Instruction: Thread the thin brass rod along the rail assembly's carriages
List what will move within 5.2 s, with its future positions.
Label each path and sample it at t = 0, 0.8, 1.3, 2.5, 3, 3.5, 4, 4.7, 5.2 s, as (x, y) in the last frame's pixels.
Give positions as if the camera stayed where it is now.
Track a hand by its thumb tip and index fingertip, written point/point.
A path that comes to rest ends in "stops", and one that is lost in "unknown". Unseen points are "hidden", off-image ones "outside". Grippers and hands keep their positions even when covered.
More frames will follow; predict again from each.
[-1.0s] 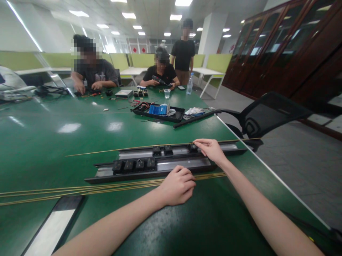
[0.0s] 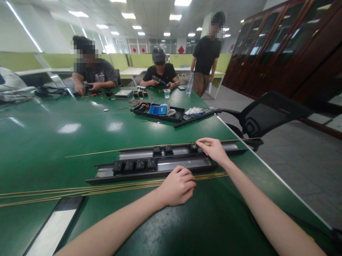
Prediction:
right hand: (197, 142)/(196, 144) (197, 142)/(199, 144) (201, 142)/(202, 144) (207, 142)/(208, 143) (211, 141)/(211, 143) (214, 140)/(215, 143) (217, 140)/(218, 142) (222, 140)/(223, 141) (224, 141)/(224, 141)

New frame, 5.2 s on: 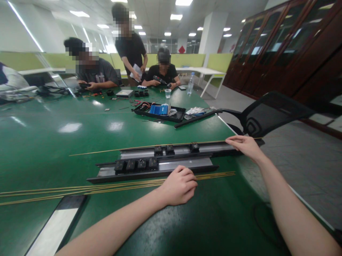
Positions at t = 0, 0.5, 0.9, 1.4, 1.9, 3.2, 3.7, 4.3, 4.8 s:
right hand: (226, 141)/(226, 141) (228, 141)/(229, 141) (232, 140)/(232, 140) (234, 140)/(235, 140) (234, 140)/(235, 140) (197, 142)/(197, 144) stops

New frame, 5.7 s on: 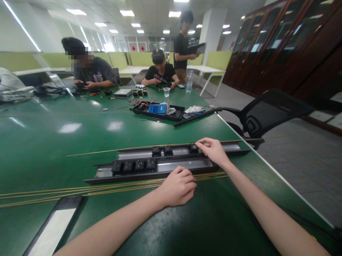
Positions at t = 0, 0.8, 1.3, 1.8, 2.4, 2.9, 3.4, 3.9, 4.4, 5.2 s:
right hand: (195, 143)/(197, 146) (196, 143)/(197, 145) (198, 143)/(199, 145) (199, 143)/(200, 145) (200, 143)/(201, 145) (202, 143)/(203, 145) (203, 142)/(204, 145) (205, 143)/(206, 145) (206, 142)/(208, 145) (209, 142)/(210, 145)

